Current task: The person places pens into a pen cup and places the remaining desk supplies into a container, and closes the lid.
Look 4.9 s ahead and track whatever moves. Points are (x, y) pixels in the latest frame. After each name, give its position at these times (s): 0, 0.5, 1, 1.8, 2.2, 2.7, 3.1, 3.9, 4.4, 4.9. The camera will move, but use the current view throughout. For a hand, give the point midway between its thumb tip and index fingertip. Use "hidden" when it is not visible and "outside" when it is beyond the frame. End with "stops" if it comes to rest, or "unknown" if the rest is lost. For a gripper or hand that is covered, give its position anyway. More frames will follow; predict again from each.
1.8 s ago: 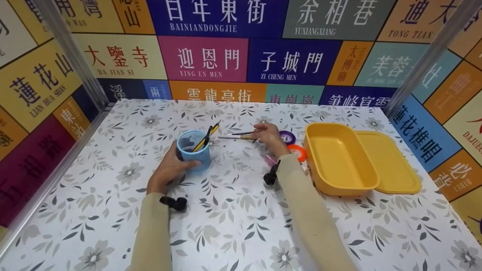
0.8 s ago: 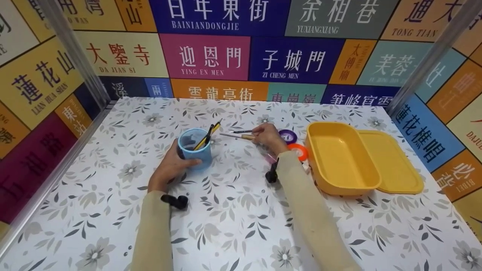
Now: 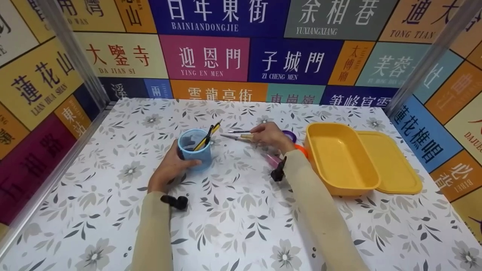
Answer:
white pen with tan cap: (240, 138) (237, 138) (241, 134) (242, 134) (237, 132) (233, 130) (223, 125) (214, 132) (212, 135) (208, 140)
right hand: (256, 133) (256, 132) (256, 122) (249, 113) (245, 110) (246, 108) (241, 104) (232, 112) (227, 118) (221, 124)

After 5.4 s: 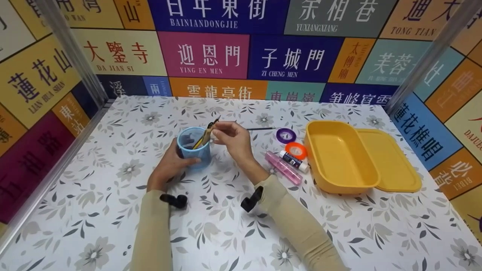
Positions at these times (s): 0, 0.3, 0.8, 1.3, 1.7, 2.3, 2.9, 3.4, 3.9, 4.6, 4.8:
thin dark pencil: (255, 129) (255, 129) (255, 129) (255, 129) (255, 129) (255, 129) (255, 129) (250, 127) (250, 130) (247, 129) (245, 129)
right hand: (219, 125) (220, 123) (233, 115) (247, 110) (251, 112) (264, 116) (269, 119) (270, 123) (272, 126) (269, 126) (269, 129)

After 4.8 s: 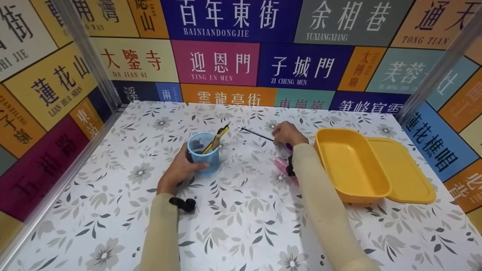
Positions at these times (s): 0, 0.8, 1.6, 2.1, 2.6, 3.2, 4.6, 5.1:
thin dark pencil: (259, 135) (255, 126) (248, 127) (243, 133) (233, 135) (220, 133) (217, 140) (217, 140)
left hand: (208, 148) (208, 148) (208, 148) (208, 149) (208, 148) (208, 149) (206, 149) (198, 145)
right hand: (278, 136) (273, 116) (268, 102) (263, 108) (256, 108) (243, 110) (239, 133) (274, 129)

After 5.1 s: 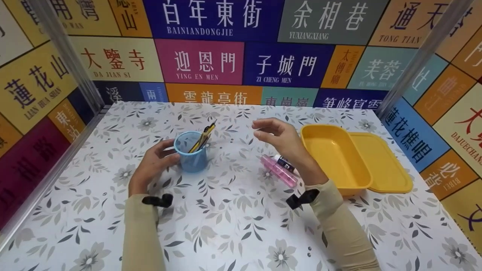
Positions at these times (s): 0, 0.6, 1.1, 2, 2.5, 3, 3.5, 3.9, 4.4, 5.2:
left hand: (185, 144) (175, 132) (164, 115) (210, 113) (233, 123) (252, 138) (258, 152) (264, 165) (263, 163) (266, 153)
right hand: (259, 126) (313, 121) (350, 126) (372, 136) (369, 143) (364, 148) stops

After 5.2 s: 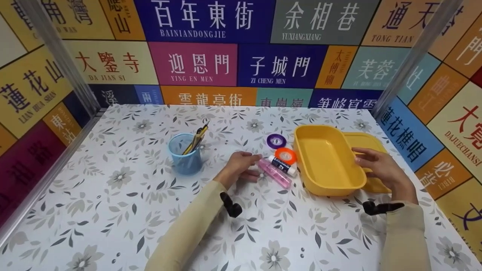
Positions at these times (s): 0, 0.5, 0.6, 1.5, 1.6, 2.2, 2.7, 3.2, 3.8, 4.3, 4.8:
pink glue bottle: (274, 173) (274, 173) (274, 173) (276, 172) (276, 172) (275, 172) (275, 168) (275, 168) (286, 164) (295, 165) (309, 161)
left hand: (260, 154) (260, 151) (260, 151) (268, 157) (268, 157) (265, 151) (268, 147) (269, 146) (280, 140) (290, 139) (301, 136)

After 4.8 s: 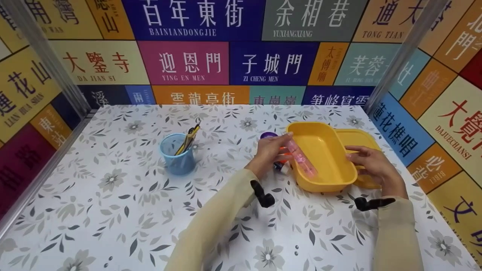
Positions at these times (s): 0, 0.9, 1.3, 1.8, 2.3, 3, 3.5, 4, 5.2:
pink glue bottle: (302, 159) (325, 161) (327, 163) (332, 166) stops
left hand: (293, 134) (321, 133) (326, 137) (329, 141) (327, 140) (297, 130) (282, 129) (269, 136) (269, 150)

